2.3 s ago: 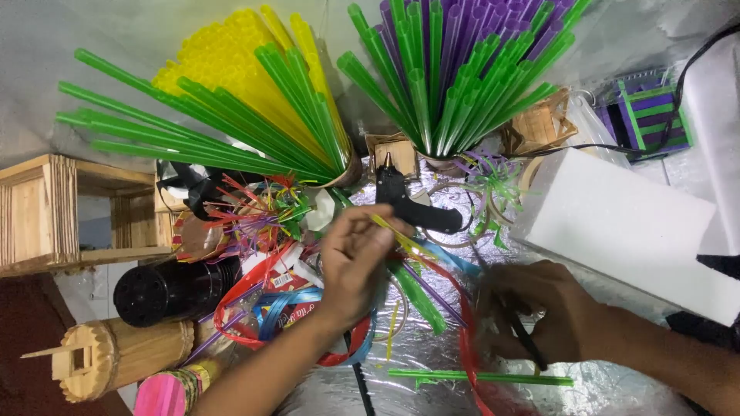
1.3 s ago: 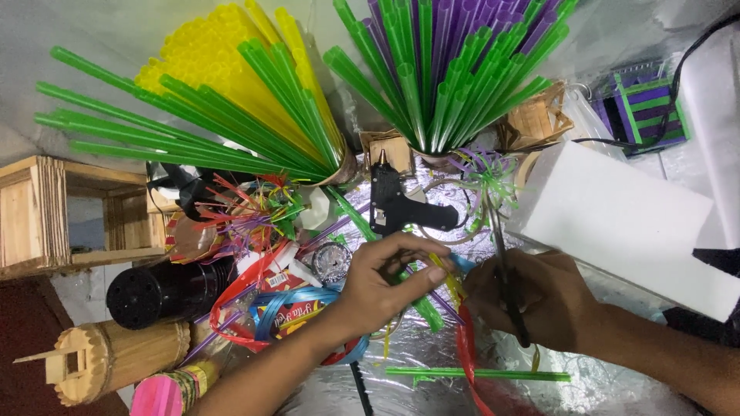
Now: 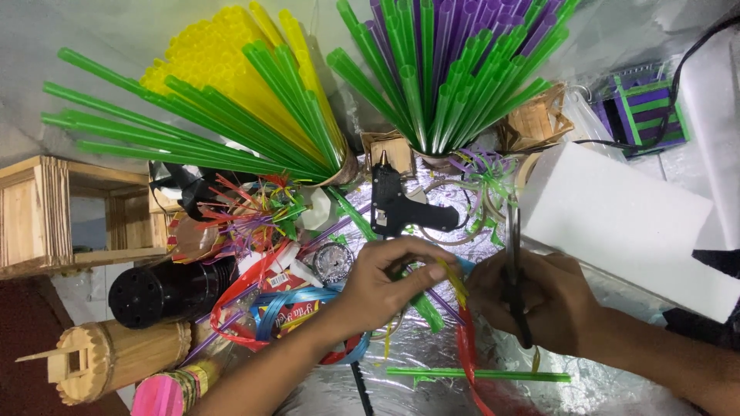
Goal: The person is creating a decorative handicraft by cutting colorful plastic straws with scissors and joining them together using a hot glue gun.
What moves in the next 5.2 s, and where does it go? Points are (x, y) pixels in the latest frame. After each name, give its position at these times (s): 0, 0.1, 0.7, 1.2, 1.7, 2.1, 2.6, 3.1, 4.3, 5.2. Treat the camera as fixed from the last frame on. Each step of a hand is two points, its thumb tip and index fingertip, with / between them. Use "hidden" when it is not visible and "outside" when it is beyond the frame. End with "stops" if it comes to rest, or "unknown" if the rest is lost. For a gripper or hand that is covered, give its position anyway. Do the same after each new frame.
black-handled scissors: (515, 275) (512, 274) (506, 278) (506, 276) (512, 277) (509, 275) (504, 267) (501, 268) (503, 338) (493, 332)
short yellow straw piece: (452, 280) (456, 282) (461, 287) (459, 287) (458, 298) (458, 303) (456, 298) (456, 303) (387, 258) (398, 262)
left hand: (443, 270)/(452, 259) (449, 277)/(456, 266) (457, 290)/(461, 278) (461, 294)/(463, 273) (461, 303)/(466, 288) (459, 308)/(460, 298) (461, 306)/(466, 293) (457, 310)/(459, 301) (376, 251)/(381, 243) (392, 258)/(394, 248)
right hand: (502, 266)/(505, 274) (478, 292)/(485, 288) (468, 306)/(479, 287) (468, 309)/(481, 292) (498, 268)/(489, 287) (489, 295)/(490, 290) (501, 247)/(486, 283) (498, 255)/(485, 290) (529, 409)/(521, 383) (501, 401)/(506, 368)

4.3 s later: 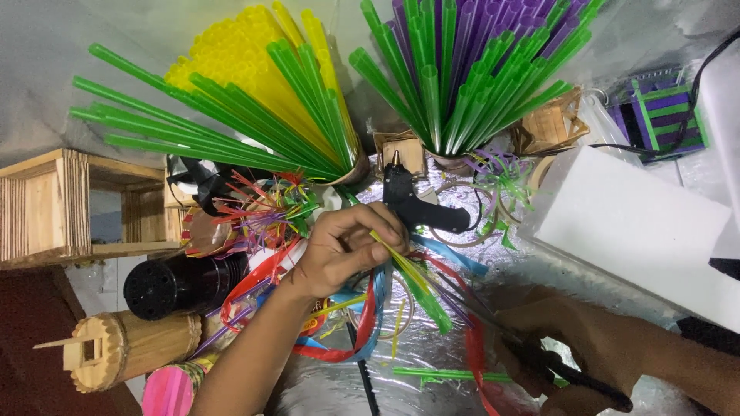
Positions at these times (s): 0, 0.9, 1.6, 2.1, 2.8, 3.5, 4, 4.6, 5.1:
black-handled scissors: (515, 340) (504, 334) (499, 332) (499, 332) (499, 332) (499, 332) (499, 332) (496, 330) (492, 326)
short yellow straw piece: (399, 258) (410, 262) (413, 264) (413, 264) (414, 265) (414, 265) (414, 265) (414, 265) (409, 252)
left hand: (388, 250)/(393, 243) (403, 257)/(406, 247) (406, 261)/(411, 251) (409, 261)/(412, 253) (409, 262)/(412, 252) (409, 262)/(414, 252) (408, 262)/(413, 252) (408, 263)/(413, 253) (407, 245)/(411, 232)
right hand: (542, 411)/(531, 386) (512, 403)/(515, 371) (498, 398)/(514, 367) (501, 395)/(514, 368) (501, 396)/(516, 366) (496, 396)/(518, 365) (498, 394)/(519, 365) (499, 391)/(515, 367) (481, 379)/(512, 351)

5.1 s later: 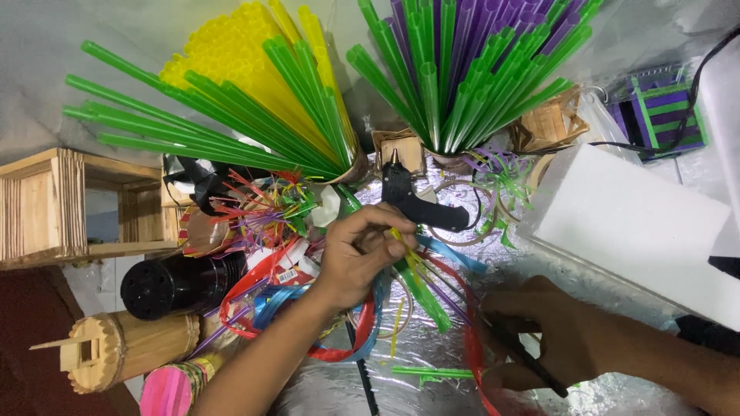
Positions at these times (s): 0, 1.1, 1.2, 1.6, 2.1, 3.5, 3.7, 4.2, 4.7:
left hand: (407, 245)/(410, 231) (437, 275)/(440, 251) (438, 278)/(440, 255) (438, 275)/(439, 252) (440, 277)/(441, 254) (440, 277)/(439, 256) (438, 277)/(438, 255) (435, 273)/(437, 254) (423, 259)/(430, 250)
right hand: (480, 379)/(511, 350) (487, 384)/(496, 356) (485, 385)/(495, 355) (486, 382)/(492, 348) (487, 380)/(490, 348) (495, 386)/(497, 355) (499, 385)/(498, 351) (502, 386)/(493, 353) (500, 388)/(499, 353)

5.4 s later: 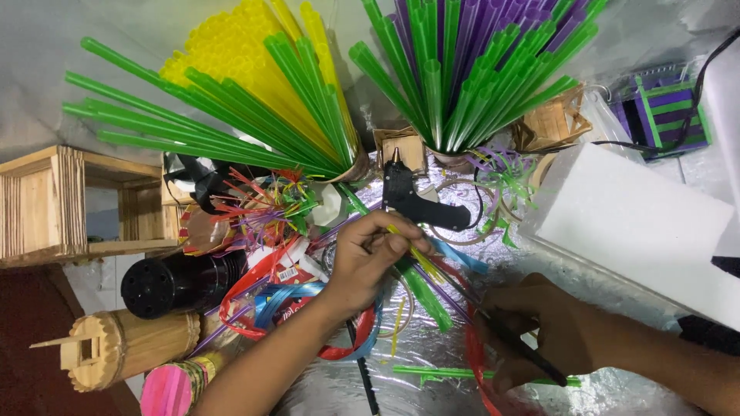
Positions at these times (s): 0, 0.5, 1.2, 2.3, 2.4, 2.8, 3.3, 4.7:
short yellow straw piece: (415, 253) (416, 256) (422, 259) (422, 260) (422, 260) (427, 261) (429, 263) (433, 266)
left hand: (405, 241)/(418, 237) (405, 241)/(418, 236) (412, 247)/(422, 241) (413, 249)/(423, 243) (415, 250)/(425, 243) (414, 247)/(429, 243) (409, 242)/(427, 240) (419, 248)/(433, 243)
right hand: (502, 384)/(493, 347) (500, 386)/(503, 342) (494, 384)/(507, 351) (499, 385)/(502, 348) (499, 385)/(500, 348) (497, 385)/(494, 347) stops

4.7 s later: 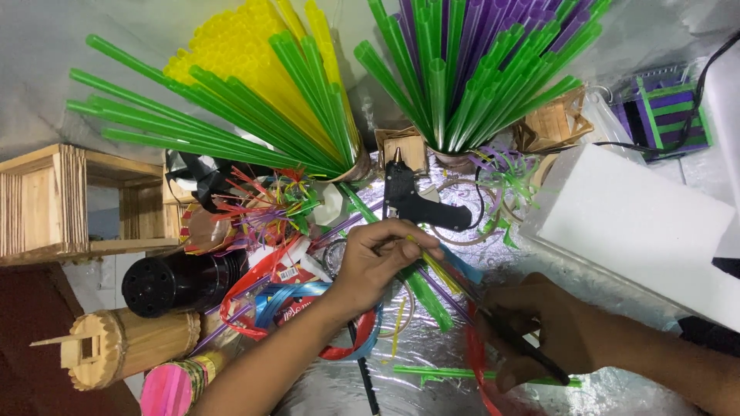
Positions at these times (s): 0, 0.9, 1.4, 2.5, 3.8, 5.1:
short yellow straw piece: (435, 266) (437, 268) (437, 267) (418, 253) (419, 246) (415, 244)
left hand: (421, 248)/(434, 243) (424, 253)/(437, 246) (417, 243)/(437, 244) (396, 223)/(418, 232) (396, 222)/(421, 225) (388, 218)/(411, 220)

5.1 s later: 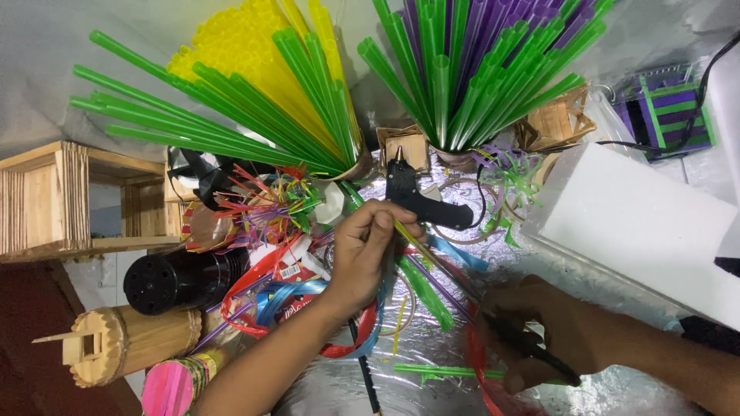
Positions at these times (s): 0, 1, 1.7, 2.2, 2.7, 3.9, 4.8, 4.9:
black-handled scissors: (495, 318) (511, 280) (534, 275) (540, 275) (516, 315) (495, 328) stops
short yellow straw piece: (416, 243) (460, 291) (451, 276) (462, 276) (430, 248) (406, 242) (424, 254) (425, 256)
left hand: (389, 217)/(413, 219) (461, 275)/(469, 269) (463, 287)/(474, 260) (455, 278)/(466, 255) (423, 248)/(435, 230) (394, 232)/(401, 214) (415, 248)/(422, 233) (418, 249)/(424, 236)
right hand: (501, 386)/(496, 356) (477, 313)/(488, 298) (515, 265)/(507, 281) (490, 309)/(505, 289) (484, 356)/(493, 334) (489, 394)/(501, 368) stops

